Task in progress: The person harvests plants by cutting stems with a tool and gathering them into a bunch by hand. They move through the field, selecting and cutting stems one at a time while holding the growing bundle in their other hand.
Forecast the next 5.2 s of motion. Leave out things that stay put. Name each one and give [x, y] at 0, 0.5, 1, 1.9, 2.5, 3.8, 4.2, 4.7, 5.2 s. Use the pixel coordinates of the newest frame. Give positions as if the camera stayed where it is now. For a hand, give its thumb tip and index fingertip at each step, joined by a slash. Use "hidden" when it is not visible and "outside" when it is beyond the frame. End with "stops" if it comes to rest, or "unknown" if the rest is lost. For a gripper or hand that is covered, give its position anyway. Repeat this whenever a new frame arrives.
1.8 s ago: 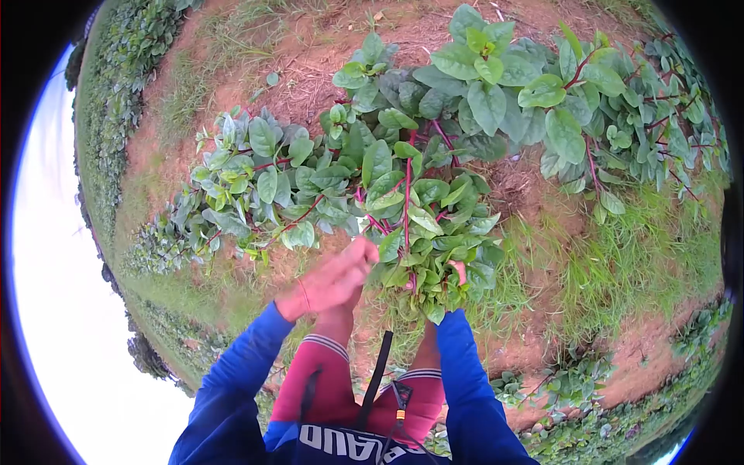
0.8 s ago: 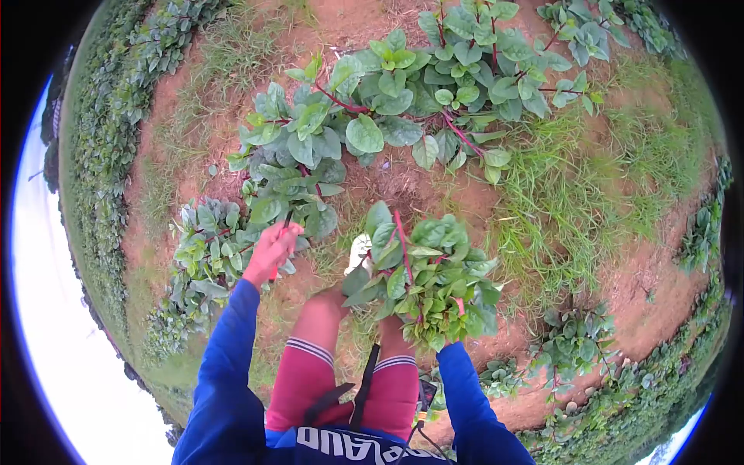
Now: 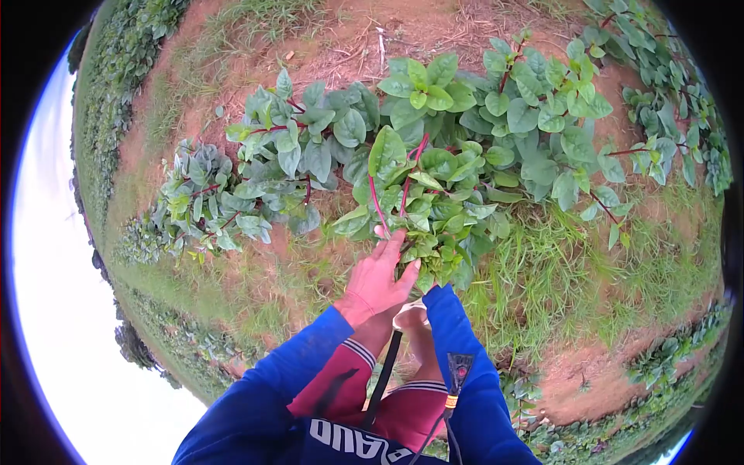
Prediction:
bunch of leafy red-stemmed spinach: [428, 215] [440, 220] [466, 219] [561, 265] [554, 251] [634, 295] [665, 275] [698, 232] [721, 221]
small red-handled knife: hidden hidden [365, 212] [603, 160] hidden [620, 224] [650, 182] [681, 110] hidden
left hand: [413, 265]/[400, 227] [434, 291]/[419, 246] [376, 171]/[382, 172] [614, 167]/[600, 161] [552, 170]/[542, 166] [627, 221]/[619, 219] [656, 179]/[649, 182] [684, 114]/[679, 115] unknown
right hand: [436, 228]/[408, 215] [443, 232]/[427, 222] [481, 222]/[453, 214] [557, 280]/[552, 259] [553, 265]/[545, 247] [613, 343]/[612, 338] [648, 329]/[646, 323] [698, 251]/[696, 244] [723, 240]/[722, 230]

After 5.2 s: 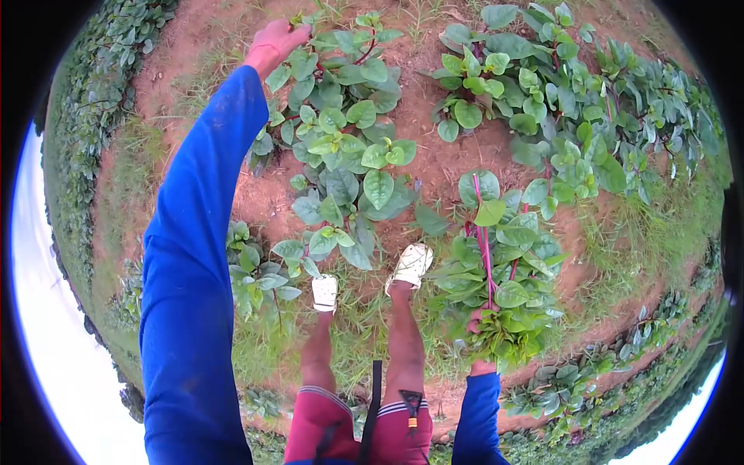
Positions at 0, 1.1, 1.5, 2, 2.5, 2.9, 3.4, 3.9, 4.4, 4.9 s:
bunch of leafy red-stemmed spinach: [506, 285] [438, 183] [433, 190] [458, 216] [437, 310] [346, 324] [273, 314] [285, 309] [307, 304] [316, 308]
small red-handled knife: hidden [364, 234] hidden hidden hidden [272, 345] hidden hidden hidden hidden
left hand: [309, 23]/[288, 27] [357, 238]/[361, 220] [344, 134]/[340, 132] [236, 197]/[236, 192] [264, 346]/[268, 344] [270, 337]/[270, 328] [254, 351]/[249, 343] [259, 354]/[256, 347] [255, 299]/[259, 297] [283, 318]/[285, 324]
right hand: [512, 315]/[502, 302] [447, 189]/[427, 175] [448, 202]/[430, 190] [484, 239]/[465, 229] [462, 338]/[448, 333] [358, 349]/[346, 346] [283, 326]/[276, 324] [296, 320]/[290, 318] [325, 327]/[318, 323] [337, 333]/[330, 330]

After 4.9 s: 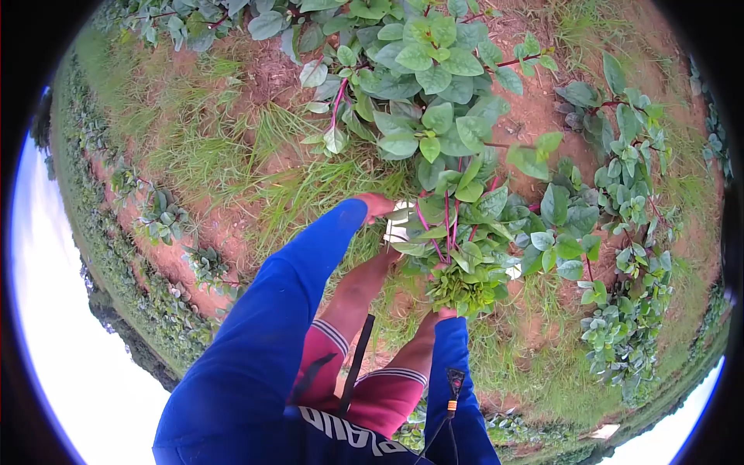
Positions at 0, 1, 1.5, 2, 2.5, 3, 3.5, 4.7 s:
bunch of leafy red-stemmed spinach: [462, 250] [460, 259] [431, 252] [410, 253] [411, 242] [418, 212] [240, 117] [64, 139]
small red-handled knife: hidden hidden hidden hidden hidden hidden [147, 210] [58, 176]
left hand: [394, 208]/[384, 213] [309, 239]/[310, 236] [317, 122]/[317, 115] [292, 136]/[291, 129] [322, 144]/[322, 145] [320, 138]/[321, 134] [145, 190]/[147, 191] [60, 158]/[60, 161]
right hand: [467, 296]/[460, 285] [474, 300]/[465, 291] [433, 286]/[425, 275] [384, 281]/[385, 272] [409, 284]/[403, 279] [434, 272]/[425, 265] [246, 160]/[244, 160] [67, 130]/[69, 136]

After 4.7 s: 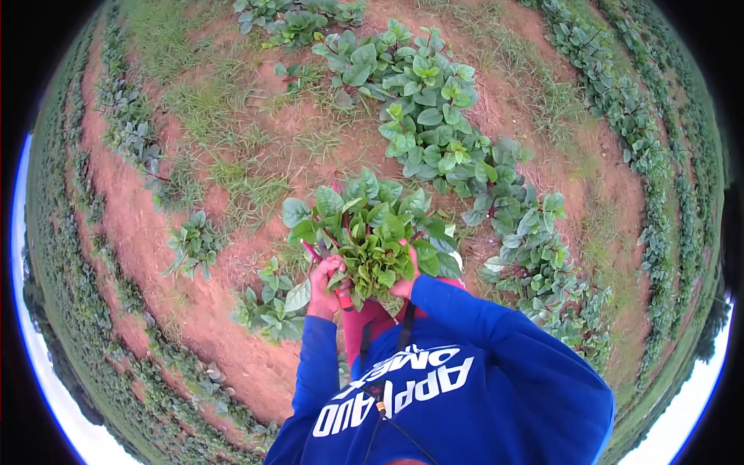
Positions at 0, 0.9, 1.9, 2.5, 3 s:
bunch of leafy red-stemmed spinach: [374, 238] [431, 202] [430, 188] [442, 200] [434, 208]
small red-handled knife: [338, 287] hidden [423, 203] [449, 203] hidden
left hand: [337, 254]/[339, 261] [444, 145]/[441, 136] [422, 204]/[426, 198] [448, 202]/[451, 199] [448, 163]/[441, 163]
right hand: [399, 236]/[370, 235] [443, 202]/[429, 196] [432, 198]/[422, 201] [442, 204]/[429, 208] [439, 217]/[429, 219]

